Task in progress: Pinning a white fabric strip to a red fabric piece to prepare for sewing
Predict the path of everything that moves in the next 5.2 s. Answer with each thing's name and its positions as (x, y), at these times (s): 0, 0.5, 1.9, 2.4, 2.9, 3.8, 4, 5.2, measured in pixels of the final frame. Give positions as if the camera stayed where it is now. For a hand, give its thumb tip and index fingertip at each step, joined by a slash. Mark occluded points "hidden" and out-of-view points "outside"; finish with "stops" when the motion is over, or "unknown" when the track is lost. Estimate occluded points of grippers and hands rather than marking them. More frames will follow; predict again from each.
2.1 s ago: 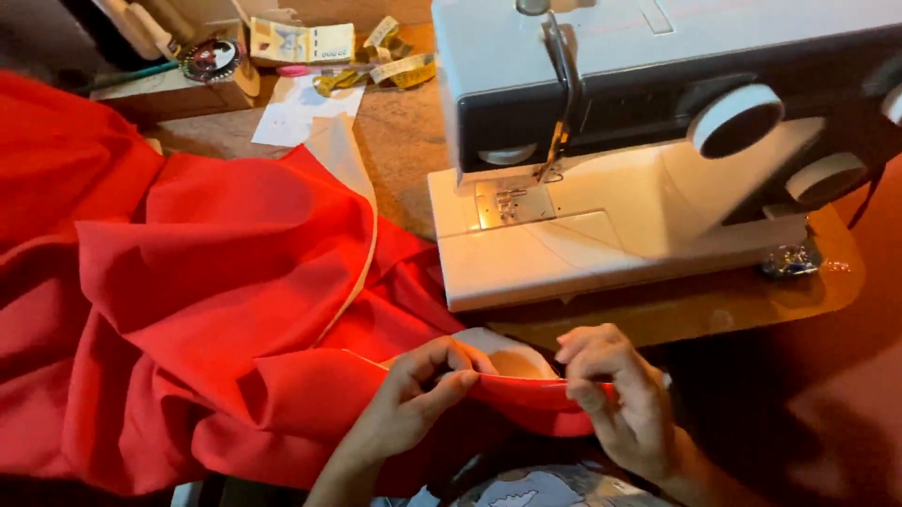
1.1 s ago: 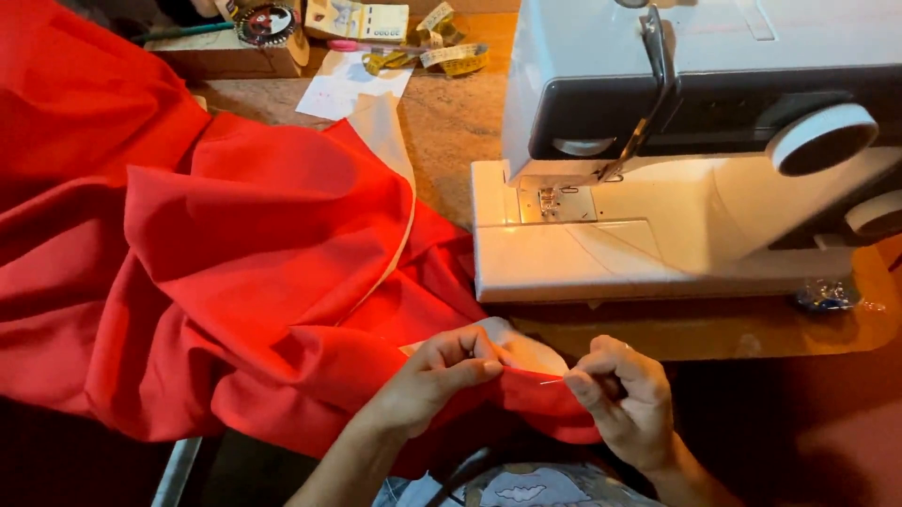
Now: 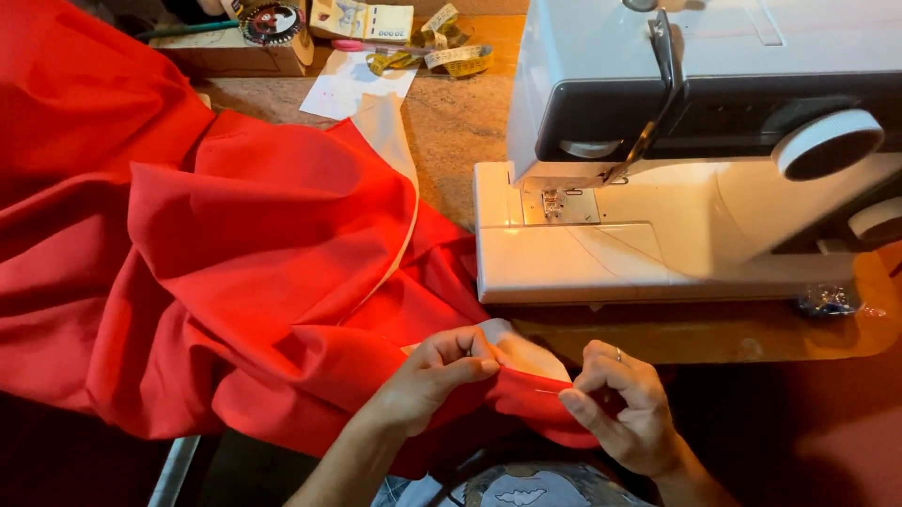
sewing pin: (545, 392) (542, 391) (534, 398) (528, 390) (528, 395) (525, 396) (527, 397) hidden
left hand: (497, 364)/(479, 374) (497, 365)/(478, 373) (493, 367)/(480, 373) (493, 361)/(489, 374) (495, 364)/(481, 379) (503, 378)/(491, 391) (508, 382)/(494, 394) (497, 399)/(501, 368)
right hand: (566, 392)/(586, 407) (559, 391)/(584, 410) (533, 407)/(542, 414) (531, 410)/(537, 406) (525, 406)/(529, 401) (518, 418)/(530, 416) (518, 421)/(550, 421) (592, 385)/(586, 376)

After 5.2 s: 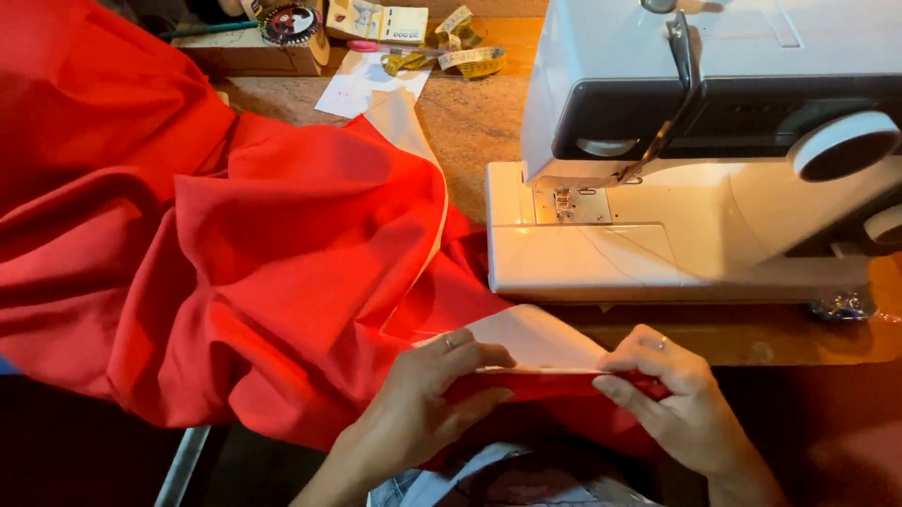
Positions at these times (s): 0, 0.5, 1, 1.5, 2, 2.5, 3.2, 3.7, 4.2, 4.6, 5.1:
red fabric piece: (285, 259) (292, 259) (293, 257) (291, 259) (292, 259) (293, 260) (290, 261) (294, 261) (383, 226) (400, 221) (391, 223)
white fabric strip: (533, 339) (536, 333) (536, 334) (543, 339) (539, 336) (542, 343) (537, 341) (538, 346) (546, 338) stops
left hand: (506, 393)/(511, 363) (514, 375)/(518, 353) (520, 372)/(521, 363) (525, 377)/(506, 379) (535, 376)/(509, 383) (514, 386)/(528, 365) (526, 380)/(519, 394) (525, 388)/(511, 396) (511, 367)/(501, 380) (513, 362)/(504, 377) (504, 360)/(493, 374)
right hand: (600, 382)/(594, 373) (562, 377)/(563, 344) (556, 373)/(553, 354) (550, 377)/(556, 369) (546, 383)/(545, 374) (556, 387)/(558, 382) (543, 404)/(540, 380) (543, 403)/(562, 397) (564, 381)/(563, 374) (859, 315)/(859, 305) (826, 298)/(854, 301)

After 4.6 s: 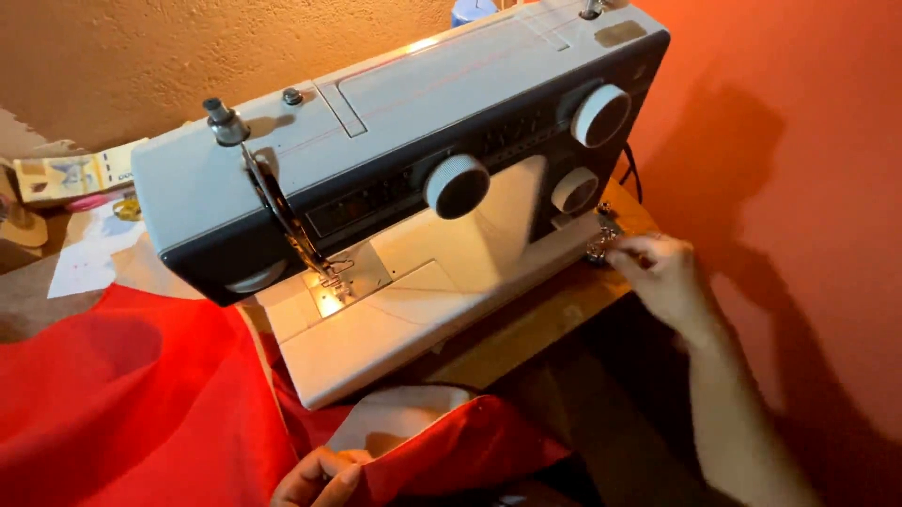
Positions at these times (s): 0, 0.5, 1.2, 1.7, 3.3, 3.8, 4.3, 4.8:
red fabric piece: (148, 408) (143, 412) (146, 413) (147, 413) outside outside stops
white fabric strip: (395, 420) (393, 420) (393, 417) (394, 417) (379, 423) (359, 435) stops
left hand: (354, 472)/(352, 492) (350, 471)/(345, 492) (348, 469)/(346, 489) (348, 470)/(347, 490) (347, 461)/(341, 486) (336, 474)/(330, 497) (330, 474)/(324, 499) (341, 474)/(332, 493)
right hand: (613, 256)/(612, 247) (600, 245)/(616, 238) (602, 247)/(611, 242) (601, 248)/(602, 246) (666, 333)/(636, 291) (405, 462)/(429, 464) (406, 452)/(427, 457) (400, 462)/(417, 468)

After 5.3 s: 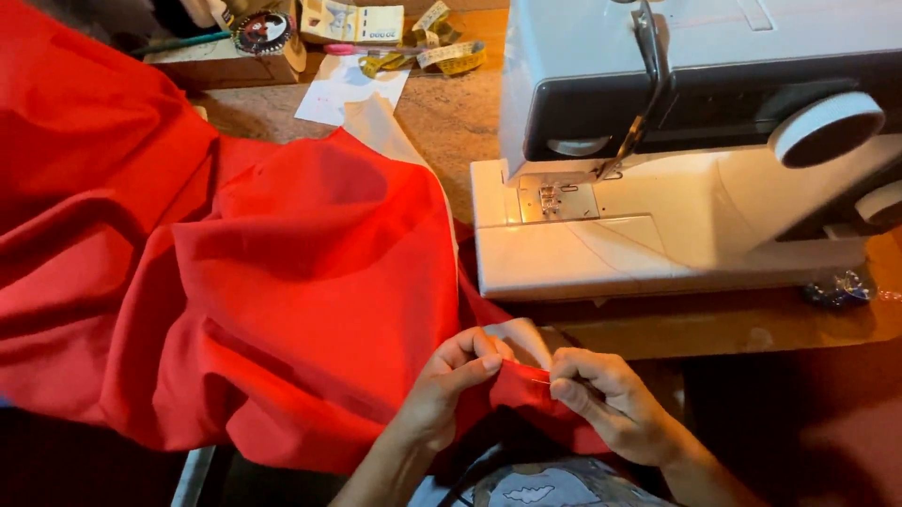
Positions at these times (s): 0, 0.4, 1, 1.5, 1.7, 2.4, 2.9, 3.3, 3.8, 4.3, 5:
left hand: (499, 359)/(484, 370) (494, 363)/(483, 376) (498, 365)/(482, 382) (500, 372)/(486, 379) (501, 374)/(484, 380) (502, 370)/(491, 379) (531, 387)/(528, 391) (511, 386)/(511, 354) (514, 377)/(517, 360) (519, 379)/(518, 375) (492, 385)/(505, 366)
right hand: (556, 384)/(566, 405) (549, 385)/(559, 408) (534, 394)/(538, 399) (542, 394)/(547, 407) (547, 389)/(546, 403) (560, 375)/(564, 376) (562, 397)/(562, 353) (549, 381)/(542, 358) (540, 379)/(535, 356) (534, 381)/(538, 367) (534, 380)/(536, 377)

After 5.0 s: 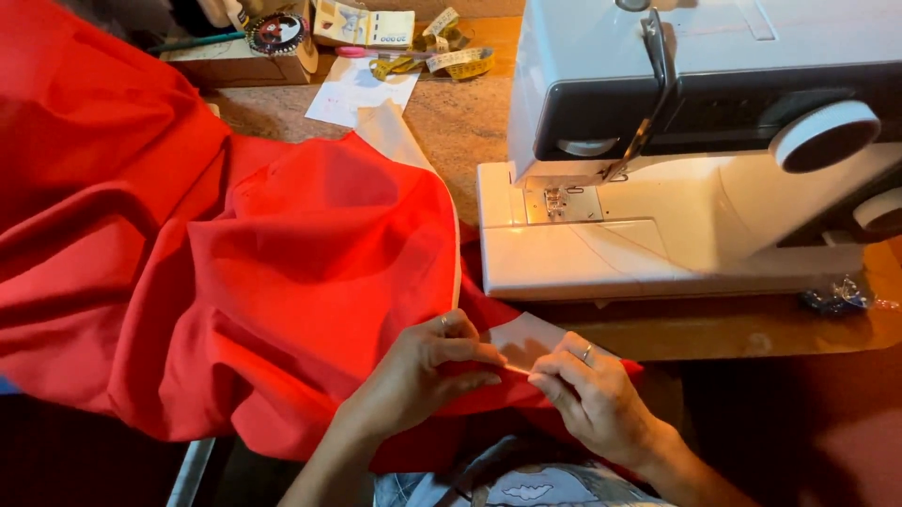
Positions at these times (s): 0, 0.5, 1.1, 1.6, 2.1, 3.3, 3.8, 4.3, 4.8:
red fabric piece: (283, 270) (284, 272) (286, 272) (289, 274) (363, 239) (368, 236) (330, 251) (289, 269) (282, 277)
white fabric strip: (527, 341) (529, 341) (524, 345) (530, 342) (531, 342) (549, 347) (557, 345) (539, 337) (520, 332)
sewing pin: hidden hidden hidden hidden hidden (838, 271) (898, 262) (598, 355) (524, 368)
left hand: (494, 381)/(507, 363) (501, 372)/(499, 373) (509, 390)/(512, 385) (504, 367)/(490, 377) (500, 355)/(485, 372) (492, 353)/(480, 369) (500, 344)/(487, 360) (495, 338)/(477, 357) (491, 340)/(472, 360)
right hand: (535, 377)/(537, 375) (520, 393)/(521, 370) (529, 387)/(532, 387) (525, 384)/(540, 380) (590, 370)/(563, 350) (850, 274)/(838, 282) outside (628, 356)/(623, 352) (545, 363)/(550, 373)

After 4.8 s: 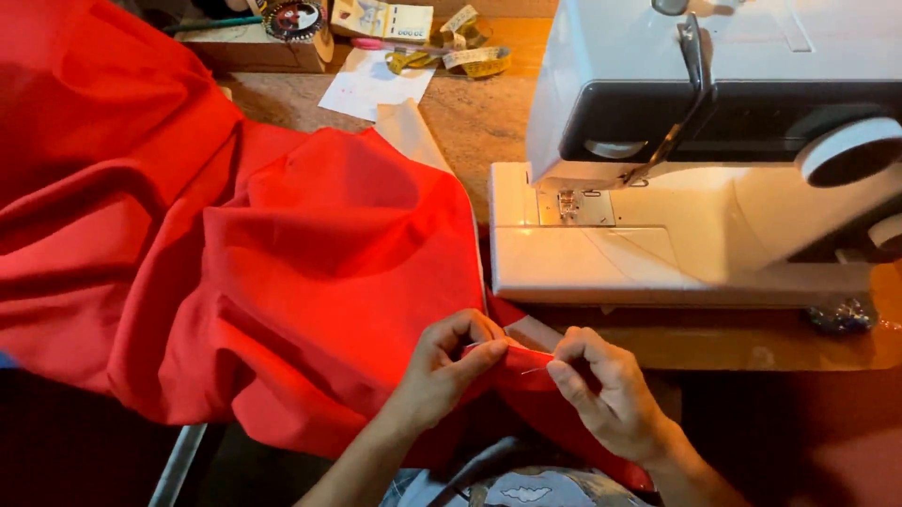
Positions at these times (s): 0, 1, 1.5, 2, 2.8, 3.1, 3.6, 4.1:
left hand: (503, 340)/(483, 360) (504, 345)/(481, 359) (502, 345)/(482, 358) (501, 345)/(480, 357) (505, 347)/(483, 359) (503, 353)/(490, 368) (497, 360)/(484, 368) (506, 379)/(494, 386)
right hand: (557, 366)/(560, 376) (556, 368)/(563, 374) (547, 370)/(558, 374) (542, 375)/(553, 382) (539, 368)/(553, 386) (526, 372)/(539, 381) (532, 377)/(542, 389) (521, 398)/(545, 399)

